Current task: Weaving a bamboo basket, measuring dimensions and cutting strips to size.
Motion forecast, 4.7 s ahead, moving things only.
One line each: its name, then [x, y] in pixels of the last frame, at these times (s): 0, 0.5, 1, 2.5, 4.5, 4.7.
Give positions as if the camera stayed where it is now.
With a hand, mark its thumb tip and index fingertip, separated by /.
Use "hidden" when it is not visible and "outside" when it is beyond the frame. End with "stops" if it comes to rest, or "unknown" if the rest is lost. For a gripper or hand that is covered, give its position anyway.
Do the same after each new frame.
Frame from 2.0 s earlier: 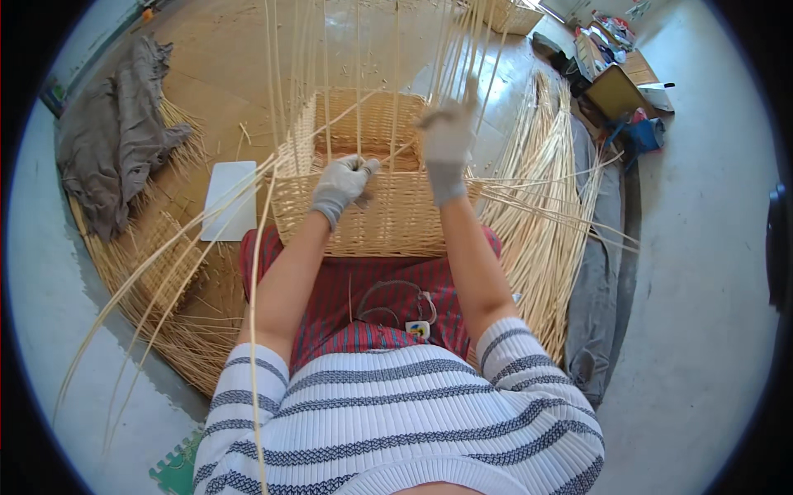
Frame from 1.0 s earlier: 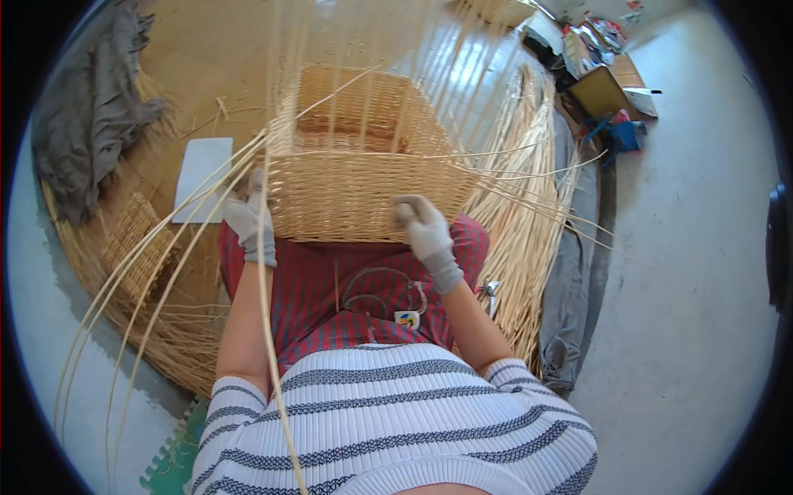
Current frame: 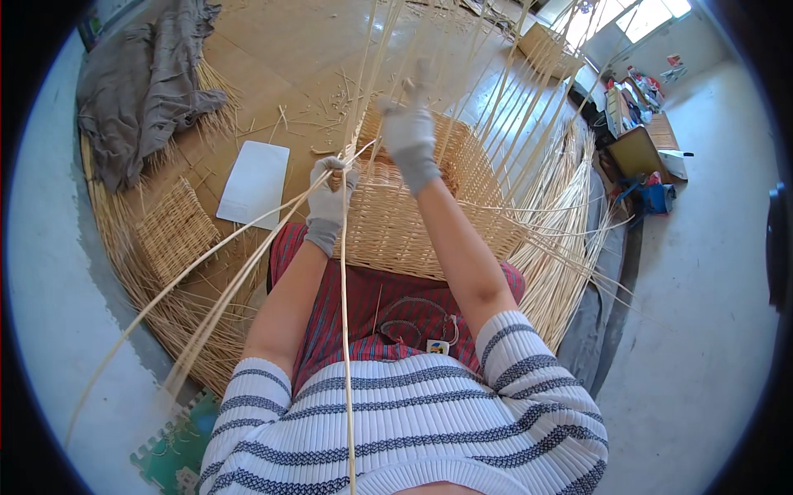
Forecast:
left hand: [354, 174]/[341, 165] [404, 220]/[406, 181] [423, 207]/[447, 178] [335, 199]/[329, 173] [458, 221]/[483, 207] [367, 193]/[363, 183]
right hand: [402, 112]/[423, 68] [469, 202]/[469, 194] [495, 207]/[508, 190] [388, 141]/[389, 126] [559, 265]/[571, 248] [487, 244]/[483, 229]

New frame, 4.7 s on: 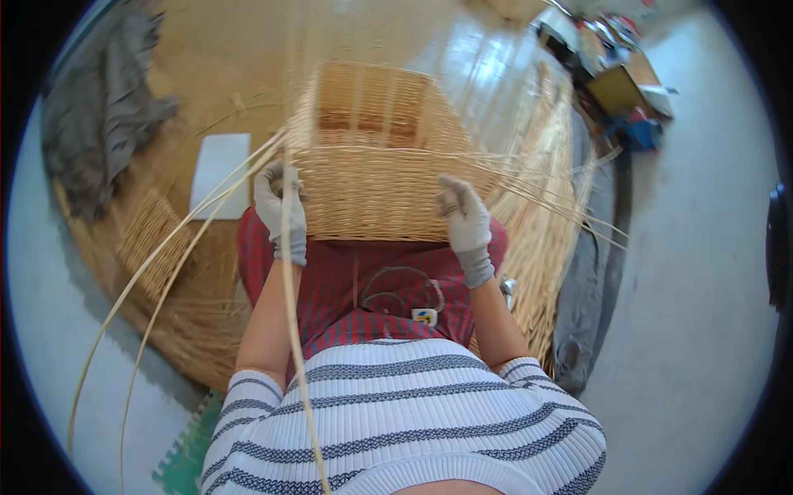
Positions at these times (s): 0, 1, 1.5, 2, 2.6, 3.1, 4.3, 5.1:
left hand: [310, 170]/[304, 161] [289, 167]/[294, 153] [304, 147]/[293, 152] [328, 182]/[311, 155] [342, 178]/[357, 146] [295, 159]/[287, 144] [272, 159]/[264, 152] [292, 144]/[285, 146]
right hand: [449, 197]/[442, 182] [354, 208]/[339, 196] [314, 60]/[309, 32] [423, 148]/[425, 146] [438, 183]/[441, 170] [304, 159]/[295, 132] [246, 198]/[249, 178] [332, 106]/[334, 82]

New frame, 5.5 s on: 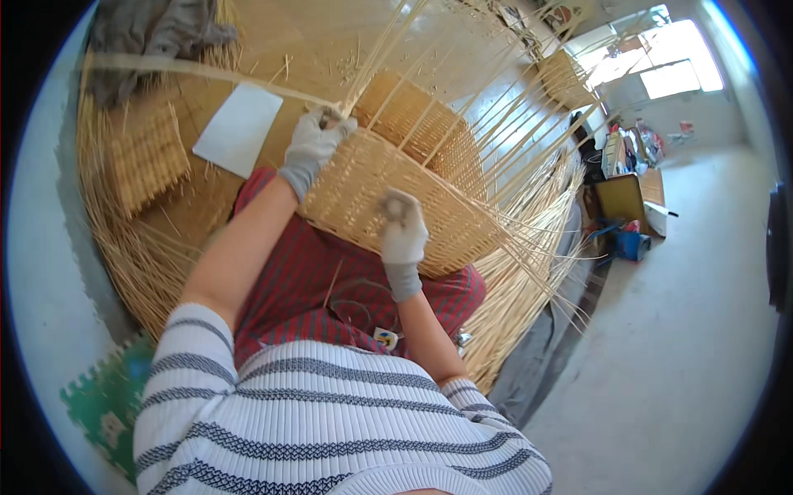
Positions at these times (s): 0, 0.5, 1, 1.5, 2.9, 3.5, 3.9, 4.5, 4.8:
woven bamboo basket with upright stakes: [403, 179] [401, 180] [413, 189] [406, 166] [422, 159] stops
small white and blue tape measure: [385, 339] [385, 339] [385, 339] [388, 352] [388, 214] [381, 246] [375, 242] [342, 233] [344, 233]
red-handled pruning shears: [462, 338] [462, 338] [462, 338] [462, 338] [449, 333] [456, 341] [421, 332] [475, 330] [464, 313]
left hand: [352, 121]/[341, 121] [336, 139]/[353, 118] [331, 169]/[339, 145] [338, 203]/[342, 200] [396, 180]/[400, 195] [391, 210]/[397, 222] [391, 212]/[391, 210] [349, 191]/[357, 204] [354, 196]/[358, 200]
right hand: [400, 202]/[414, 183] [345, 153]/[382, 124] [372, 215]/[375, 181] [380, 361]/[380, 353] [449, 341]/[464, 337] [469, 340]/[468, 342] [429, 335]/[437, 320] [466, 326]/[480, 320] [450, 311]/[461, 297]

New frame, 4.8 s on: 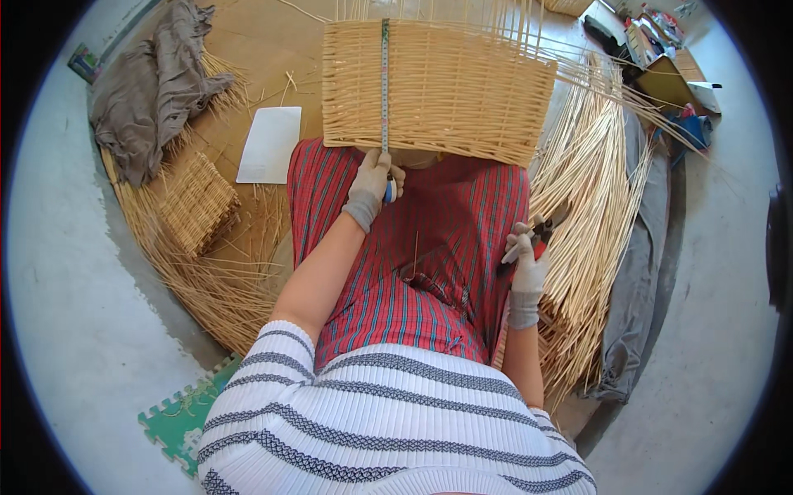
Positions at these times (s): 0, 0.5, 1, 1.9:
small white and blue tape measure: [389, 189] [392, 188] [401, 193] [411, 195]
red-handled pruning shears: [541, 233] [537, 231] [538, 232] [525, 258]
left hand: [387, 152]/[394, 155] [388, 155]/[397, 158] [397, 156]/[410, 164] [410, 160]/[415, 163]
right hand: [525, 235]/[534, 219] [525, 234]/[531, 219] [523, 235]/[530, 221] [505, 258]/[536, 237]

